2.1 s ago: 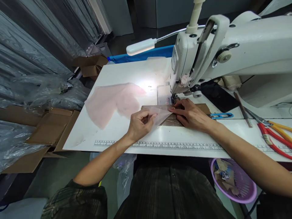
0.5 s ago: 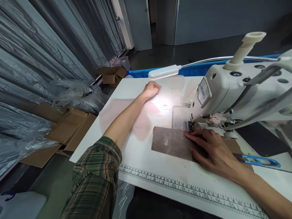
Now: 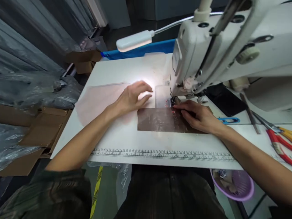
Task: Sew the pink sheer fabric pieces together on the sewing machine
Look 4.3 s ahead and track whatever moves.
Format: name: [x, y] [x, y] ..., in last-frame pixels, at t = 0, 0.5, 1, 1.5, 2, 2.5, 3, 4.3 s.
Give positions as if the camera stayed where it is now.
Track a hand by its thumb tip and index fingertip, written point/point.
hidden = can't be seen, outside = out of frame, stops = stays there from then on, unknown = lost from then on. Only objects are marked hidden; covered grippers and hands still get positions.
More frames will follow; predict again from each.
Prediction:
pink sheer fabric piece: [159, 114] [158, 122] [162, 122] [162, 122] [162, 122] [162, 120] [161, 117] [162, 116]
left hand: [151, 97]/[153, 94] [163, 145]/[163, 145] [162, 144]/[163, 147] [163, 144]/[164, 146] [163, 145]/[164, 147] [169, 116]/[168, 109] [169, 112]/[172, 104] [171, 117]/[172, 115]
right hand: [182, 113]/[173, 108] [179, 116]/[168, 111] [178, 117]/[169, 111] [180, 116]/[170, 112] [182, 122]/[172, 121] [181, 123]/[170, 121] [181, 121]/[171, 117] [182, 121]/[172, 119]

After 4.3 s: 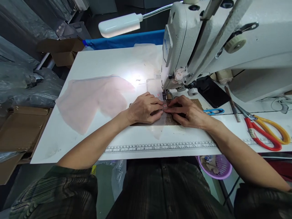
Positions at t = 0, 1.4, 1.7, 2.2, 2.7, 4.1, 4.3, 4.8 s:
pink sheer fabric piece: [154, 111] [154, 115] [155, 114] [155, 109] [155, 106] [153, 95] [153, 94] [151, 89]
left hand: [162, 111]/[163, 109] [158, 133]/[161, 125] [157, 128]/[161, 125] [158, 127]/[160, 126] [158, 125]/[161, 120] [159, 118]/[163, 106] [159, 118]/[163, 105] [159, 115]/[163, 102]
right hand: [173, 114]/[164, 113] [177, 106]/[169, 104] [175, 110]/[165, 108] [175, 110]/[164, 107] [173, 111]/[164, 104] [172, 111]/[164, 104] [172, 111]/[164, 104] [172, 109]/[165, 102]

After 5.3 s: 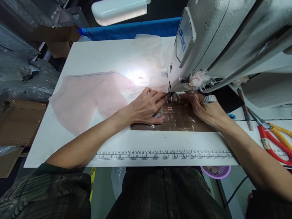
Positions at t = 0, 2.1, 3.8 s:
pink sheer fabric piece: [153, 88] [147, 84] [143, 65]
left hand: [164, 118]/[167, 100] [145, 78]/[148, 76] [132, 70]/[138, 67]

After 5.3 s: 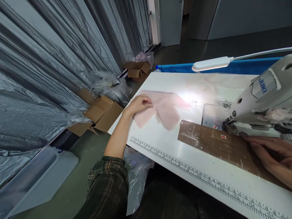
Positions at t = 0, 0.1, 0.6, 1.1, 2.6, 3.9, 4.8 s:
pink sheer fabric piece: [154, 108] [154, 108] [203, 143] [223, 190] [235, 159] [200, 141] [207, 140]
left hand: [152, 107]/[151, 105] [152, 103]/[151, 105] [206, 149]/[205, 152] [224, 171]/[223, 170] [251, 183]/[246, 166] [201, 136]/[198, 118] [203, 160]/[208, 147]
right hand: [252, 148]/[244, 143] [253, 148]/[245, 142] [222, 143]/[207, 135] [252, 203]/[224, 187] [252, 148]/[247, 141] [224, 149]/[213, 139] [234, 149]/[218, 138]

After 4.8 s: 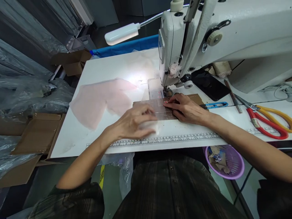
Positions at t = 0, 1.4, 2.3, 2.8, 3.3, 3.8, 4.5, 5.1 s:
left hand: [154, 130]/[155, 118] [161, 134]/[157, 136] [161, 134]/[160, 135] [161, 133]/[161, 133] [162, 134]/[162, 134] stops
right hand: [173, 110]/[163, 106] [173, 110]/[163, 107] [173, 110]/[165, 105] [176, 109]/[165, 108] [177, 110]/[166, 110] [178, 115]/[167, 114] [178, 109]/[165, 108] [177, 113]/[167, 114]

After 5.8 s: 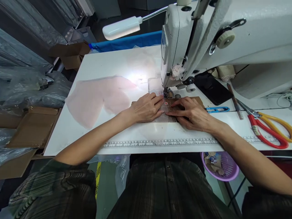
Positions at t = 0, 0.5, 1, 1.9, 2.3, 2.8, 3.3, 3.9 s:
left hand: [164, 112]/[163, 102] [162, 104]/[164, 96] [162, 104]/[164, 95] [163, 104]/[164, 95] [164, 105]/[162, 102] [162, 111]/[163, 103] [160, 96]/[159, 90] [157, 119]/[159, 115]
right hand: [175, 116]/[165, 115] [174, 112]/[164, 107] [175, 112]/[165, 106] [173, 112]/[165, 105] [174, 111]/[165, 105] [173, 112]/[165, 105] [173, 112]/[165, 103] [175, 109]/[167, 102]

